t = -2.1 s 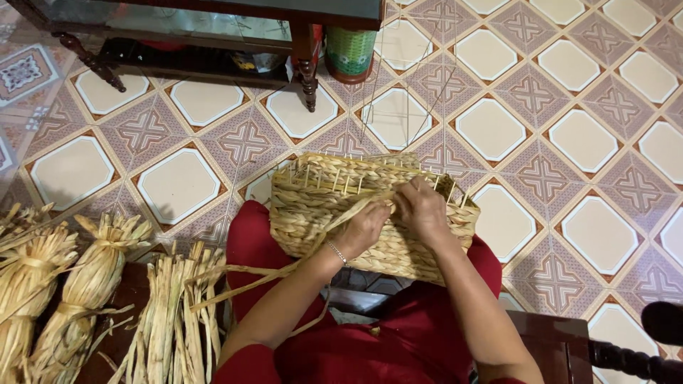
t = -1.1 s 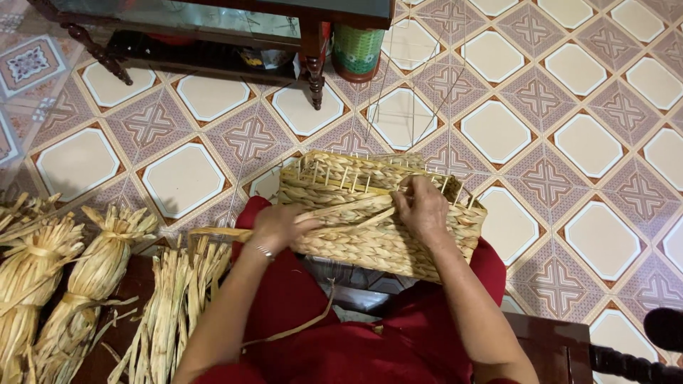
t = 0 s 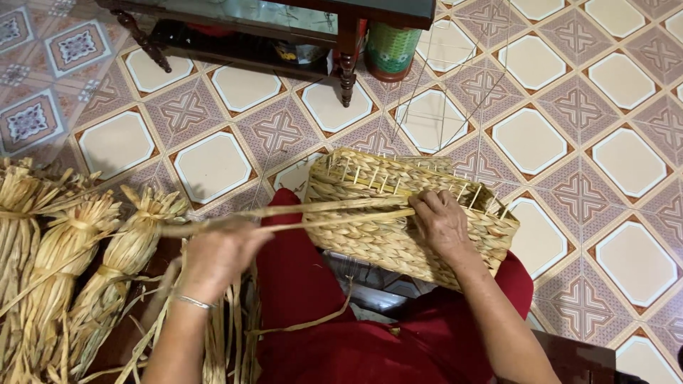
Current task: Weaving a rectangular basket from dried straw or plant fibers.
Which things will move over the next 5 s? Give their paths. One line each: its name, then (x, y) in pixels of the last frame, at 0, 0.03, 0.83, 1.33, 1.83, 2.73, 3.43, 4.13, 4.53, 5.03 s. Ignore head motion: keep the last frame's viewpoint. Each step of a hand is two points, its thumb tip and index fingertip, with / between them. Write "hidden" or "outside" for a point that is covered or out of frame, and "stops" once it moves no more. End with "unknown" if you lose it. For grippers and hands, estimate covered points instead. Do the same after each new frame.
long dried straw weaving strands: (299, 217) (296, 215) (399, 263) (391, 255) (376, 256) (378, 257) (364, 243) (394, 238) (405, 219) (410, 217)
left hand: (265, 234)/(253, 242) (253, 230)/(238, 242) (395, 222)/(404, 214) (381, 211)/(398, 209) (406, 203)/(411, 204) (402, 210)/(407, 211) (400, 208)/(405, 212) (395, 198)/(389, 196) (374, 164)/(370, 157) (391, 195)/(394, 201)
right hand: (415, 215)/(412, 197) (415, 214)/(412, 198) (408, 214)/(416, 195) (408, 220)/(409, 195) (406, 223)/(411, 202) (405, 215)/(409, 201) (402, 221)/(408, 201) (410, 234)/(425, 226) (413, 232)/(427, 233) (414, 216)/(418, 215)

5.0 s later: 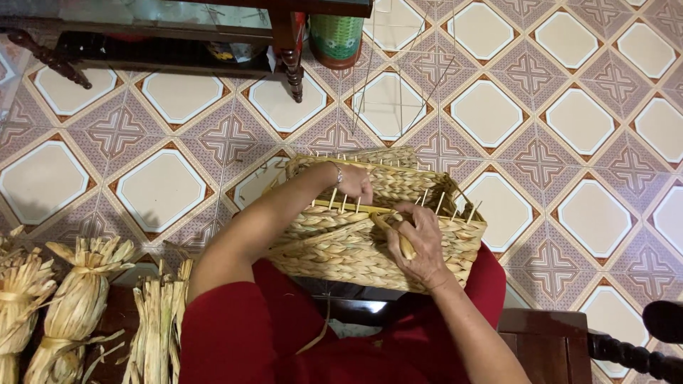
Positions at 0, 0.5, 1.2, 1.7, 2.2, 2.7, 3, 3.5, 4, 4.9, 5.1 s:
rectangular woven straw basket: (374, 226) (372, 231) (377, 228) (378, 228) (381, 230) (385, 237) (383, 235) (385, 238) (377, 235) (386, 235) (386, 239)
long dried straw weaving strands: (386, 226) (348, 183) (332, 203) (322, 221) (325, 223) (340, 209) (346, 221) (340, 232) (317, 235) (300, 232) (325, 228)
left hand: (365, 201)/(369, 206) (335, 161)/(331, 151) (362, 198)/(359, 197) (341, 198)/(326, 191) (339, 213)/(335, 197) (357, 198)/(347, 207) (398, 192)/(381, 200) (303, 255)/(306, 257) (250, 256)/(249, 258) (252, 234)/(252, 233) (322, 248)/(323, 239)
right hand: (390, 231)/(394, 229) (376, 239)/(393, 215) (392, 218)/(396, 209) (394, 222)/(401, 212) (398, 223)/(402, 213) (400, 222)/(405, 208) (399, 224)/(404, 208) (402, 228)/(407, 205) (400, 231)/(404, 211) (394, 222)/(397, 215) (381, 224)/(379, 214)

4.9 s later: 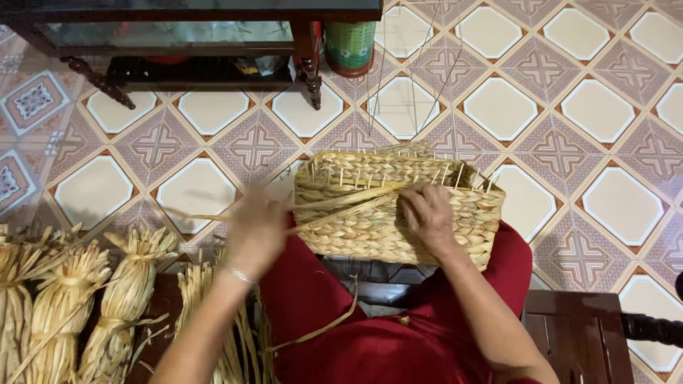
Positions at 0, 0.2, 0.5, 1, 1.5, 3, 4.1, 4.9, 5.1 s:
long dried straw weaving strands: (315, 209) (338, 205) (315, 200) (324, 200) (344, 205) (317, 192) (322, 197) (308, 192) (302, 190)
left hand: (273, 212)/(273, 211) (336, 223)/(336, 215) (351, 204)/(353, 202) (376, 196)/(377, 199) (345, 193)/(341, 193) (368, 202)/(369, 202) (324, 212)/(324, 205) (358, 199)/(361, 198) (355, 207)/(359, 201)
right hand: (402, 198)/(404, 189) (390, 200)/(387, 189) (384, 196)/(385, 188) (389, 193)/(389, 187) (380, 193)/(383, 193) (375, 182)/(376, 182) (365, 184)/(362, 177) (366, 189)/(366, 184) (362, 187)/(364, 187)

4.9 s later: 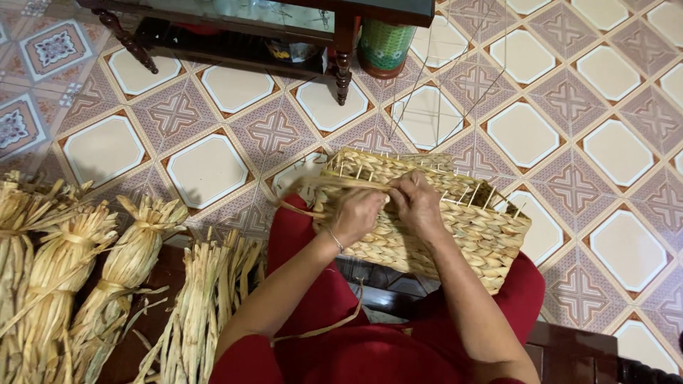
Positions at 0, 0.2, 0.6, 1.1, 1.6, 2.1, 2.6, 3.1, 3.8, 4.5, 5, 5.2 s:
long dried straw weaving strands: (331, 183) (326, 181) (351, 200) (347, 199) (294, 164) (313, 178) (346, 197) (338, 194) (346, 170) (306, 183) (335, 195) (336, 200)
left hand: (380, 198)/(383, 197) (378, 205)/(382, 201) (338, 189)/(338, 191) (346, 208)/(338, 200) (356, 192)/(358, 188) (364, 201)/(365, 201) (337, 194)/(337, 198) (333, 214)/(320, 203) (348, 185)/(348, 194) (343, 194)/(349, 181) (326, 206)/(329, 190) (332, 224)/(337, 188)
right hand: (391, 190)/(393, 185) (387, 186)/(389, 187) (382, 184)/(389, 190) (376, 180)/(376, 177) (378, 186)/(378, 189) (371, 184)/(370, 184) (369, 182)/(374, 187) (366, 176)/(364, 174) (367, 184)/(368, 179) (360, 185)/(360, 186) (355, 178)/(364, 171) (354, 177)/(357, 164)

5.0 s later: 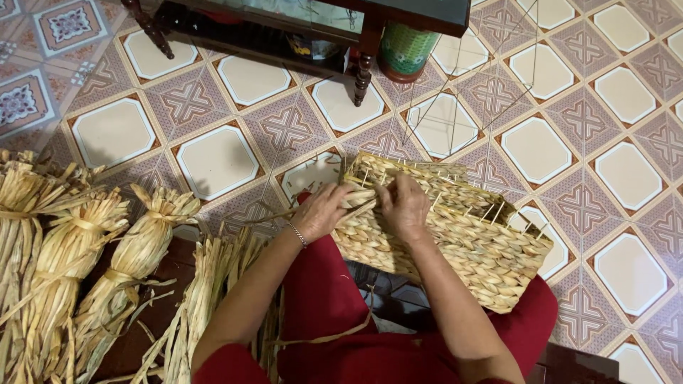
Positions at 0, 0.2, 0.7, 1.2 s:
long dried straw weaving strands: (354, 201) (356, 206) (340, 199) (348, 198)
left hand: (343, 210)/(348, 194) (349, 230)/(359, 194) (353, 176)/(361, 171) (369, 208)/(368, 201)
right hand: (377, 185)/(387, 179) (377, 185)/(381, 172) (377, 189)/(376, 190) (375, 183)/(377, 182)

